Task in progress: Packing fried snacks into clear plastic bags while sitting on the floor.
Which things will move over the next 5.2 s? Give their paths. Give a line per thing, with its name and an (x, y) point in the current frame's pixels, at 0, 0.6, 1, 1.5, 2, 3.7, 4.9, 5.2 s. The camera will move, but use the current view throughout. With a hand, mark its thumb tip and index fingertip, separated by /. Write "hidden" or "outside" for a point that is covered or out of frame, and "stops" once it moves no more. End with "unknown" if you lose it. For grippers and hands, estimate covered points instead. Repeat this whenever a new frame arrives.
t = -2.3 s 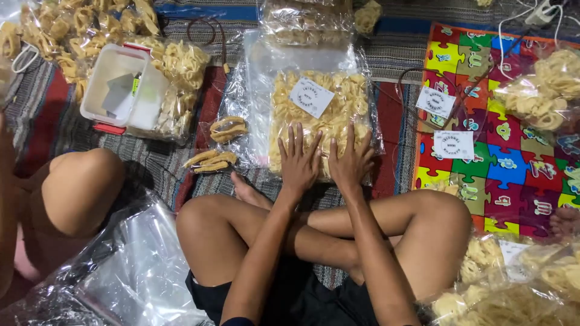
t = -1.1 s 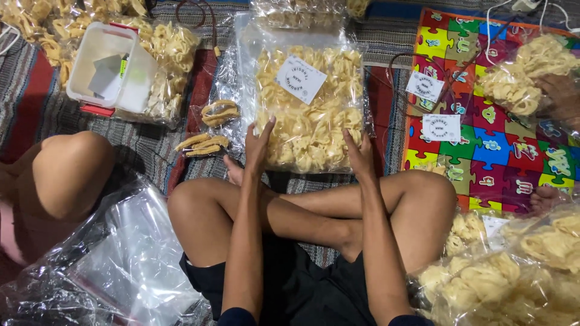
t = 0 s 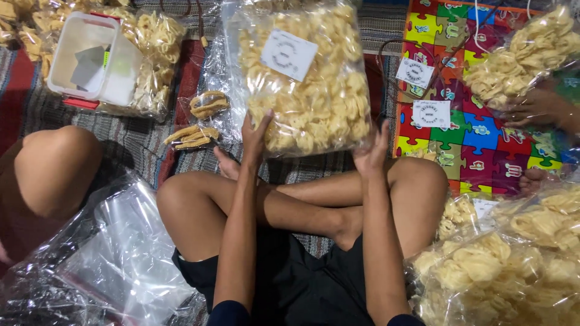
clear bag of yellow fried snacks with white label: (304, 80) (348, 101) (402, 38) outside (401, 32) stops
clear bag of yellow fried snacks with white label: (498, 276) (498, 276) (498, 276) (498, 276) (498, 276) (473, 204) (288, 67) (287, 64)
left hand: (270, 112)/(253, 108) (287, 113)/(283, 113) (291, 131)/(286, 126) (292, 130)/(289, 124) (295, 132)/(290, 128) (404, 227)/(393, 180) (267, 105)/(243, 106) (271, 104)/(253, 104)
right hand: (386, 119)/(364, 113) (352, 136)/(354, 135) (413, 56)/(406, 57) (428, 15)/(415, 19) (399, 66)/(397, 68) (548, 283)/(573, 251) (264, 142)/(270, 141) (271, 126)/(268, 128)

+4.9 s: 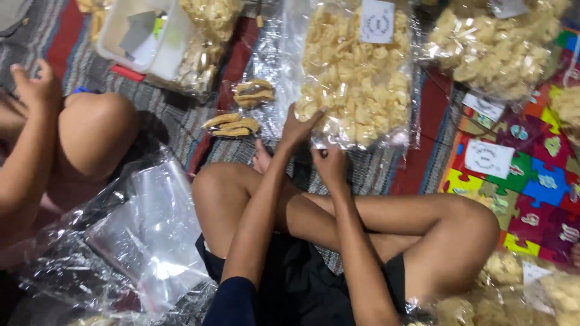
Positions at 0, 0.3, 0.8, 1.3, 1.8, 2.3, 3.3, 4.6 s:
clear bag of yellow fried snacks with white label: (356, 72) (355, 67) (354, 68) (360, 67) (360, 61) (361, 59) (360, 78) (355, 69)
left hand: (325, 111)/(295, 104) (330, 112)/(307, 104) (324, 114)/(292, 100) (366, 177)/(366, 157) (366, 179)/(365, 159) (366, 180)/(365, 160) (287, 130)/(290, 148) (312, 129)/(309, 107)
right hand: (310, 148)/(316, 148) (320, 131)/(316, 131) (315, 142)/(316, 145) (363, 144)/(368, 152) (353, 123)/(366, 136) (351, 123)/(364, 127) (301, 157)/(297, 152) (304, 175)/(304, 171)

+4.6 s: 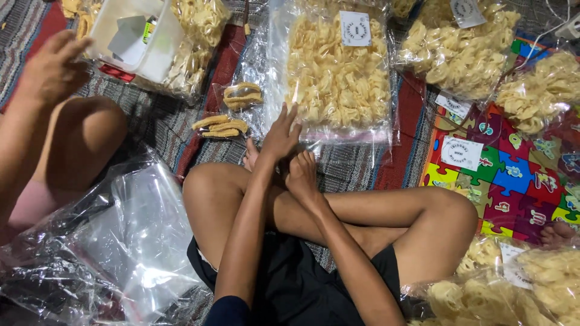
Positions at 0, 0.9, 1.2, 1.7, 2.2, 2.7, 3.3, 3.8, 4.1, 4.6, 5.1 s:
clear bag of yellow fried snacks with white label: (339, 68) (338, 74) (339, 75) (341, 79) (341, 79) (341, 79) (343, 81) (340, 81) (341, 81) (337, 77) (334, 72)
left hand: (301, 125)/(297, 106) (302, 126)/(298, 110) (301, 127)/(298, 108) (298, 126)/(294, 106) (301, 128)/(297, 110) (301, 129)/(297, 111) (282, 128)/(279, 123) (282, 133)/(280, 135) stops
right hand: (293, 174)/(293, 169) (378, 173)/(377, 169) (523, 212)/(500, 216) (488, 157)/(550, 181) (381, 160)/(394, 165) (377, 170)/(374, 173) (472, 147)/(481, 144) (397, 143)/(395, 145) (314, 169)/(310, 170) (294, 148)/(290, 137) (299, 163)/(298, 144)

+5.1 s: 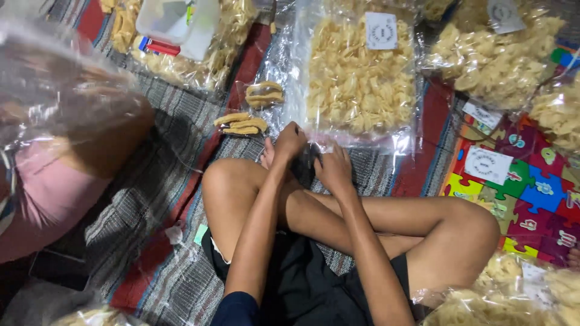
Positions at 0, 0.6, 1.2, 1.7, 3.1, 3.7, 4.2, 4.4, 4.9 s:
clear bag of yellow fried snacks with white label: (361, 72) (361, 80) (365, 81) (365, 82) (365, 94) (378, 137) (390, 174) (382, 169) (384, 169)
left hand: (302, 132)/(302, 134) (306, 135)/(304, 136) (309, 136)/(307, 138) (304, 136)/(304, 141) (292, 122)/(297, 118) (280, 121)/(293, 100) (298, 100)/(300, 94) (288, 102)/(296, 99) (312, 107)/(320, 91)
right hand: (317, 163)/(317, 144) (357, 220)/(354, 211) (465, 200)/(465, 193) unknown

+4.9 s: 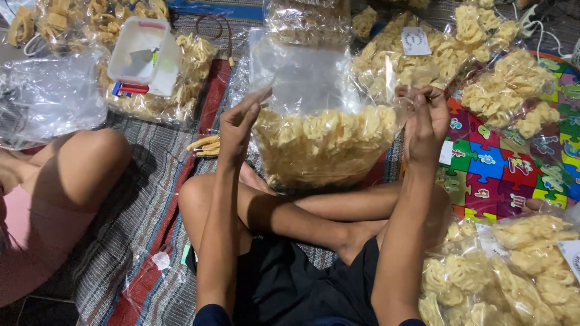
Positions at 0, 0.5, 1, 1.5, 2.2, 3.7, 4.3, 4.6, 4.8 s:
clear bag of yellow fried snacks with white label: (324, 145) (325, 149) (323, 148) (326, 152) (327, 158) (318, 105) (322, 133) stops
left hand: (260, 106)/(263, 92) (251, 107)/(258, 95) (244, 103)/(259, 101) (260, 107)/(268, 95) (241, 113)/(252, 118) (220, 33)/(233, 42) (233, 119)/(244, 127) (238, 127)/(248, 136) (239, 130)/(249, 141)
right hand: (418, 95)/(417, 87) (411, 103)/(408, 100) (429, 103)/(421, 98) (425, 106)/(419, 98) (434, 121)/(420, 123) (425, 31)/(412, 39) (407, 122)/(397, 128) (408, 136)/(397, 141) (406, 139)/(396, 144)

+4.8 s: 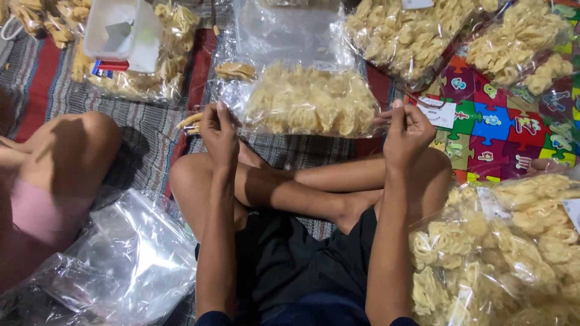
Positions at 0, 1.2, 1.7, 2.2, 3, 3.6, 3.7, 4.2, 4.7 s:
clear bag of yellow fried snacks with white label: (312, 101) (313, 90) (315, 90) (316, 90) (314, 84) (314, 84) (314, 84) (314, 83) (325, 87)
left hand: (220, 104)/(232, 115) (254, 117)/(255, 128) (265, 129)/(264, 136) (261, 124)/(261, 128) (327, 135)/(329, 113) (317, 125)/(279, 88) (317, 124)/(275, 88) (301, 106)/(262, 97) (293, 107)/(277, 107)
right hand: (398, 102)/(387, 109) (376, 124)/(372, 129) (367, 130)/(365, 131) (369, 124)/(367, 123) (332, 101)/(347, 87) (336, 96)/(358, 85) (340, 94)/(364, 86) (347, 93)/(358, 100) (351, 106)/(374, 100)

